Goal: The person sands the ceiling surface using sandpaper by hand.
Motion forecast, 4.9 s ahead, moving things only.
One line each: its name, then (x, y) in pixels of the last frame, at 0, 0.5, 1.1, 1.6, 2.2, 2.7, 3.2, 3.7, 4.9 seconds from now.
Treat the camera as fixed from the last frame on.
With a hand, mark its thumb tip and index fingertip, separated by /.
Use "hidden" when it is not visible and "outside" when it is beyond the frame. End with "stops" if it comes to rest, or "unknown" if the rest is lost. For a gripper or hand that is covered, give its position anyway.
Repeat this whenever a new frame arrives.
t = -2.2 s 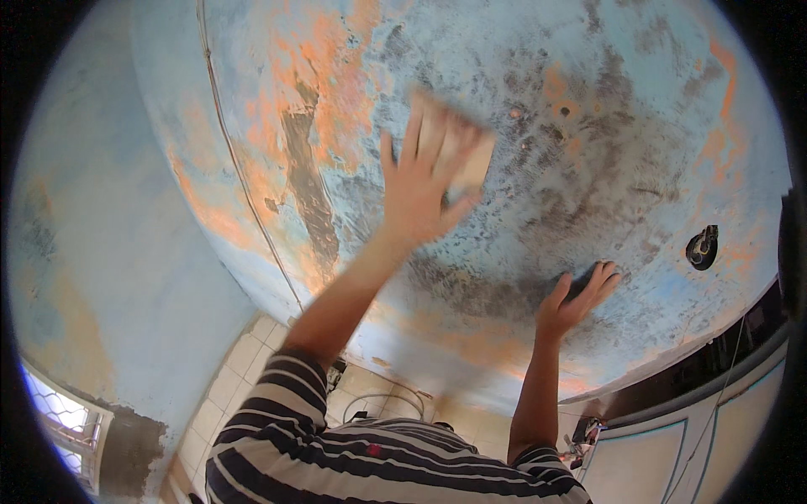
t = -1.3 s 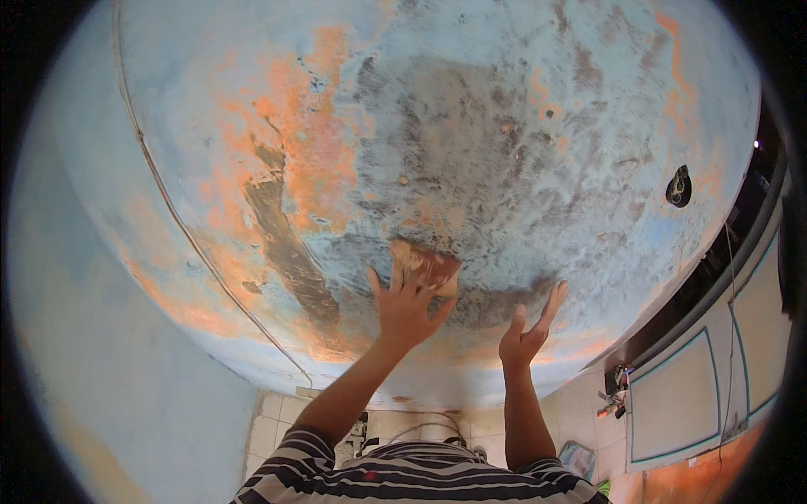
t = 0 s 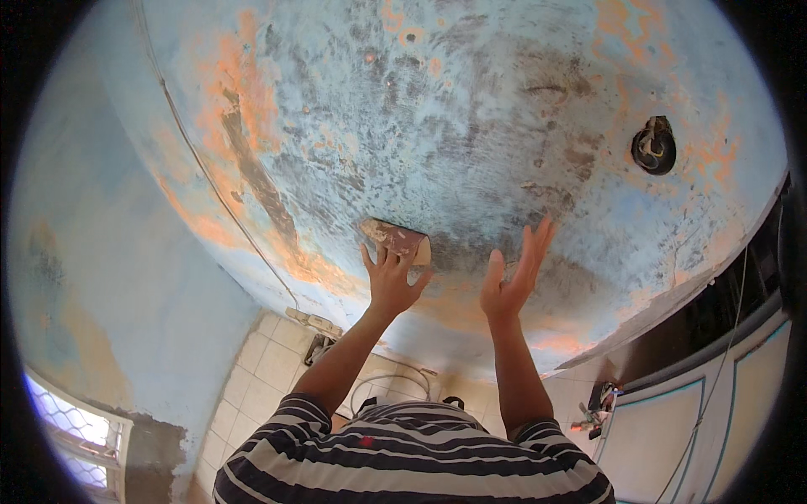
folded brown sandpaper sheet: (398, 241) (348, 78) (338, 5) (337, 42) (353, 165) (375, 87) (363, 101) (352, 114) outside
left hand: (426, 263)/(412, 228) (397, 123)/(363, 74) (361, 40)/outside (366, 93)/(350, 42) (376, 202)/(365, 156) (414, 130)/(386, 78) outside (399, 139)/(367, 93) (241, 3)/outside
right hand: (499, 250)/(527, 224) (490, 264)/(517, 238) (435, 252)/(463, 233) (414, 279)/(443, 266) unknown

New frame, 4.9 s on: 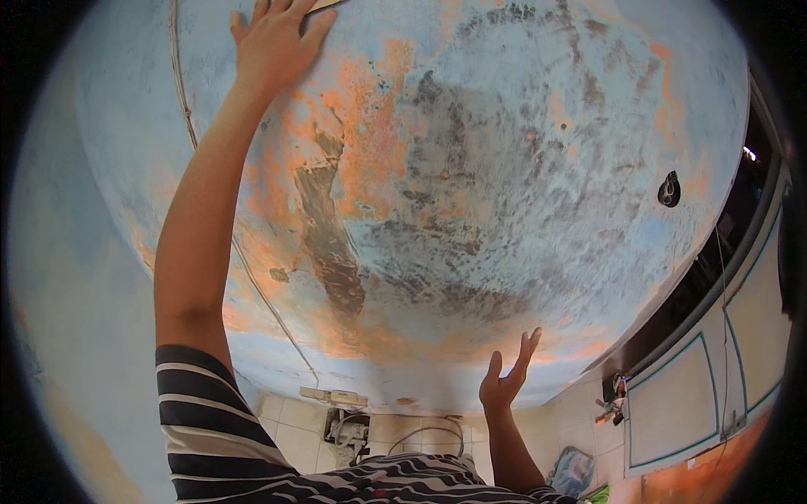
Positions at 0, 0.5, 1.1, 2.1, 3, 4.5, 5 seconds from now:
folded brown sandpaper sheet: (315, 4) outside (500, 43) (528, 142) (543, 171) (552, 75) (541, 157)
left hand: (346, 26)/outside (365, 13)/outside (509, 123)/(513, 79) (508, 188)/(528, 146) (515, 193)/(530, 161) (547, 146)/(568, 99) (555, 207)/(556, 157)
right hand: (500, 352)/(526, 332) (524, 343)/(550, 323) (611, 275)/(631, 255) (592, 249)/(600, 230) (606, 243)/(621, 225) (630, 220)/(652, 206) (618, 209)/(635, 192)

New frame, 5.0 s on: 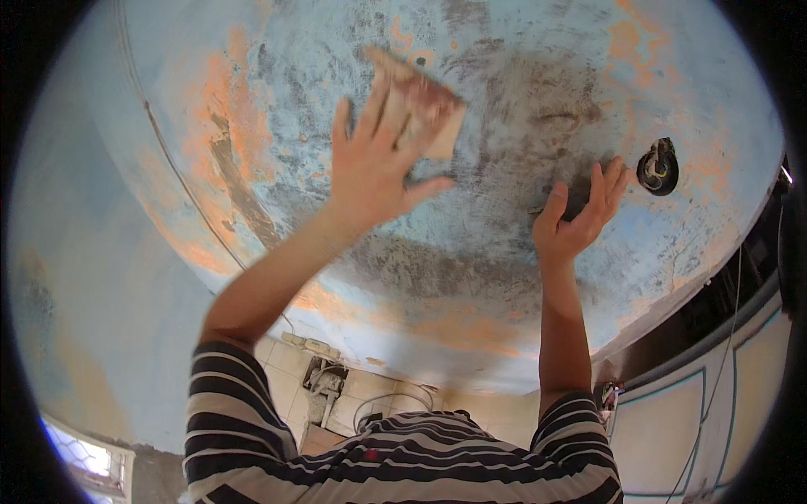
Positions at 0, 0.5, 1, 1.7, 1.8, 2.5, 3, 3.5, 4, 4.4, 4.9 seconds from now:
folded brown sandpaper sheet: (419, 108) (406, 146) (402, 89) (397, 88) (395, 72) (398, 84) (394, 274) (351, 284) (370, 295) (607, 200) (505, 122)
left hand: (450, 172)/(439, 106) (467, 184)/(438, 132) (475, 144)/(431, 91) (473, 137)/(429, 86) (469, 130)/(425, 79) (454, 124)/(428, 84) (357, 263)/(379, 253) (323, 269)/(328, 262) (349, 271)/(351, 266) (343, 246)/(317, 204) (327, 170)/(291, 140)
right hand: (563, 181)/(595, 161) (559, 189)/(585, 165) (556, 193)/(580, 169) (556, 193)/(578, 169) (558, 194)/(580, 170) (557, 195)/(577, 172) (503, 257)/(521, 230) (393, 294)/(387, 262) (375, 313)/(397, 273) (562, 231)/(583, 193) (505, 151)/(471, 110)

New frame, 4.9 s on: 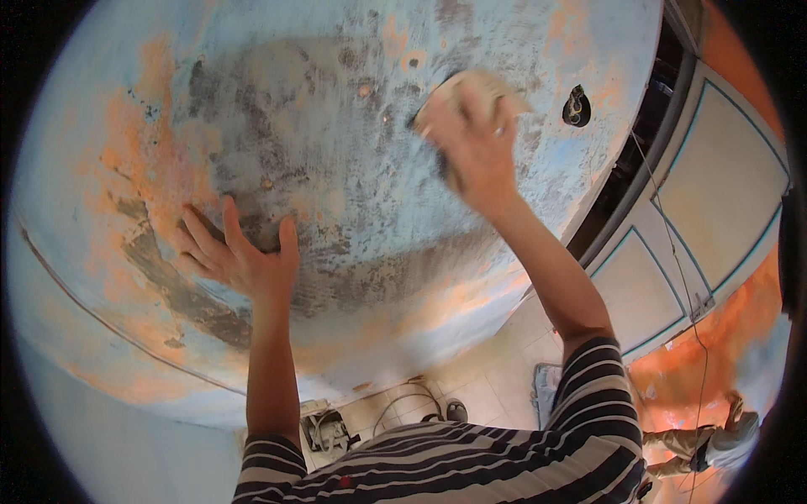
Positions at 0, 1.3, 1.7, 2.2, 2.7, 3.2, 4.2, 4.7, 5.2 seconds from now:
folded brown sandpaper sheet: (470, 105) (488, 47) (446, 89) (435, 110) (449, 109) (502, 70) (435, 114) outside (370, 102)
left hand: (286, 213)/(230, 194) (287, 219)/(229, 199) (318, 212)/(263, 182) (330, 231)/(280, 207) (278, 268)/(219, 262) (289, 286)/(245, 270) (297, 280)/(254, 265) (312, 250)/(258, 236) (277, 181)/(244, 136)
right hand: (468, 129)/(443, 101) (452, 109)/(429, 93) (441, 130)/(423, 122) (440, 134)/(422, 121) (451, 137)/(434, 119) (472, 120)/(457, 95) (442, 136)/(415, 115) (455, 64)/(420, 52) (384, 124)/(356, 122)

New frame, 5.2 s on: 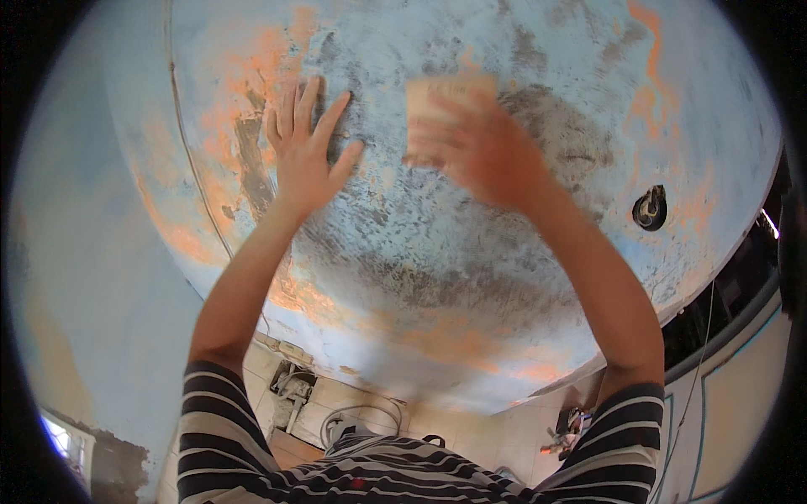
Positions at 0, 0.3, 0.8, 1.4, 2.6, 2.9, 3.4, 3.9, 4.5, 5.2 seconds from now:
folded brown sandpaper sheet: (450, 116) (433, 84) (328, 111) outside (403, 298) (565, 179) (581, 320) (548, 339) (534, 320) (479, 320)
left hand: (358, 139)/(350, 97) (308, 112)/(313, 72) (251, 120)/(263, 85) (286, 102)/(294, 62) (337, 240)/(319, 206) (365, 294)/(340, 265) (355, 287)/(325, 261) (312, 253)/(279, 230) (319, 274)/(293, 240) (366, 291)/(339, 252)
right hand: (455, 138)/(433, 126) (431, 104)/(415, 92) (338, 114)/(319, 114) (405, 20)/(387, 4) (403, 309)/(394, 293) (508, 211)/(520, 178) (548, 312)/(572, 311) (523, 326)/(546, 331) (505, 311)/(526, 315) (464, 322)/(493, 315)

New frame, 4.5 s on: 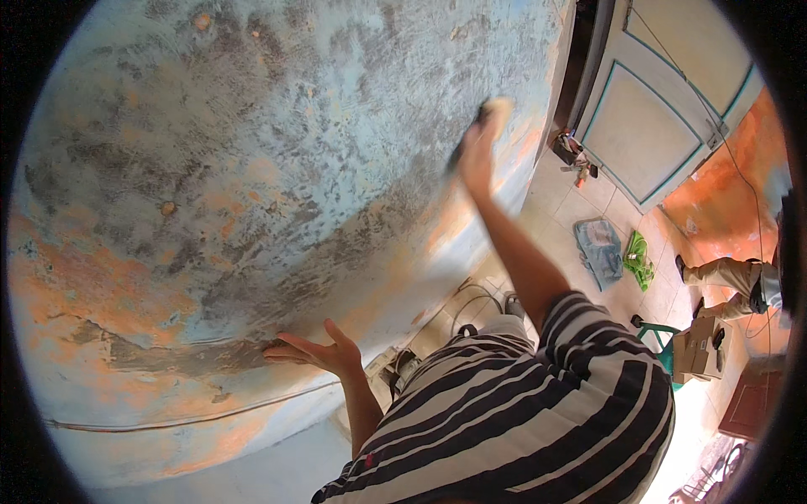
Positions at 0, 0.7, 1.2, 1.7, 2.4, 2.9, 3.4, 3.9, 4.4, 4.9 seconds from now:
folded brown sandpaper sheet: (494, 117) (456, 169) (467, 152) (484, 121) (537, 66) (511, 126) (497, 134) (483, 142) (500, 121) (508, 111)
left hand: (325, 317)/(275, 333) (369, 272)/(312, 286) (422, 207)/(363, 227) unknown
right hand: (468, 137)/(482, 121) (448, 184)/(459, 152) (479, 143)/(489, 115) (489, 125)/(484, 105) (512, 87)/(524, 66) (485, 147)/(498, 127) (474, 148)/(486, 133) (447, 173)/(460, 154) (468, 150)/(479, 134) (485, 131)/(491, 121)

